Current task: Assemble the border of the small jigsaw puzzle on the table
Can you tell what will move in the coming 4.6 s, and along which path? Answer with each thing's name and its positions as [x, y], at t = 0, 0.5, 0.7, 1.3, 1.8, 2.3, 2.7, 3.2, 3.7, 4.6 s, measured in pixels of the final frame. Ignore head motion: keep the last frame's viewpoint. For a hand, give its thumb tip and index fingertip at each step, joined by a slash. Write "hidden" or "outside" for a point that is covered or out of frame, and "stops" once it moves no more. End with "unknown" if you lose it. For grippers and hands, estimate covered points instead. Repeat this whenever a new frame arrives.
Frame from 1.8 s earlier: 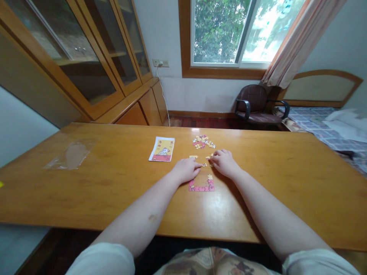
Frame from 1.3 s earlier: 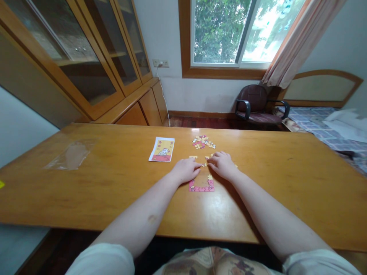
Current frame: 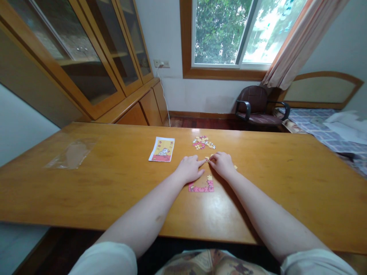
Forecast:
small yellow jigsaw piece: [208, 161] [207, 161] [207, 161] [212, 163] hidden hidden hidden hidden [214, 166] [212, 165]
left hand: [205, 170]/[206, 160] [205, 171]/[205, 161] [205, 171]/[206, 160] [204, 169]/[205, 162] [204, 170]/[205, 162] [204, 170]/[205, 161] [203, 169]/[205, 161] [204, 169]/[205, 161] [194, 161]/[196, 157] [190, 170]/[191, 157]
right hand: [210, 161]/[210, 161] [209, 160]/[209, 161] [209, 161]/[209, 161] [213, 160]/[213, 162] [211, 162]/[210, 163] [210, 162]/[210, 163] [212, 160]/[210, 161] [212, 161]/[208, 162] [220, 160]/[219, 161] [215, 166]/[214, 166]

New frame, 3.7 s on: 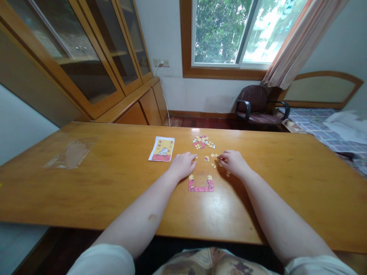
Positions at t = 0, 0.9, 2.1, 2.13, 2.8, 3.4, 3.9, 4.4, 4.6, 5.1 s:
left hand: [195, 161]/[196, 157] [191, 170]/[191, 156] [193, 168]/[194, 155] [193, 168]/[194, 155] [191, 162]/[192, 155] stops
right hand: [221, 159]/[219, 160] [215, 165]/[215, 166] [210, 168]/[210, 169] [210, 168]/[210, 169] [210, 168]/[210, 169] [210, 165]/[209, 166] [211, 166]/[210, 168] [234, 155]/[231, 155] [237, 155]/[232, 155] [240, 168]/[233, 165]

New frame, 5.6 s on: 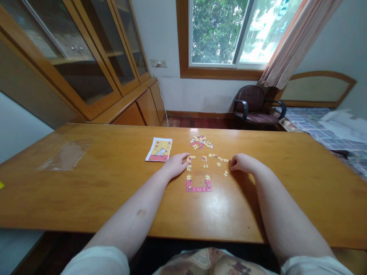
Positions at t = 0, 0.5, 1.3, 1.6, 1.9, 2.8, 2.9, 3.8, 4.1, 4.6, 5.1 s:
small yellow jigsaw piece: [231, 164] [231, 164] [232, 165] [231, 163] [230, 163] [233, 163] [233, 162] [226, 160] [208, 162] [205, 162] [205, 162]
left hand: [188, 162]/[190, 155] [191, 162]/[194, 157] [200, 171]/[203, 168] stops
right hand: [233, 170]/[233, 169] [234, 170]/[232, 168] [234, 171]/[233, 170] [234, 171]/[233, 169] [234, 170]/[230, 167] [235, 171]/[235, 170] [234, 171]/[234, 168] [228, 164]/[228, 163] [211, 163]/[210, 163] [207, 164]/[207, 163] [207, 164]/[207, 163]

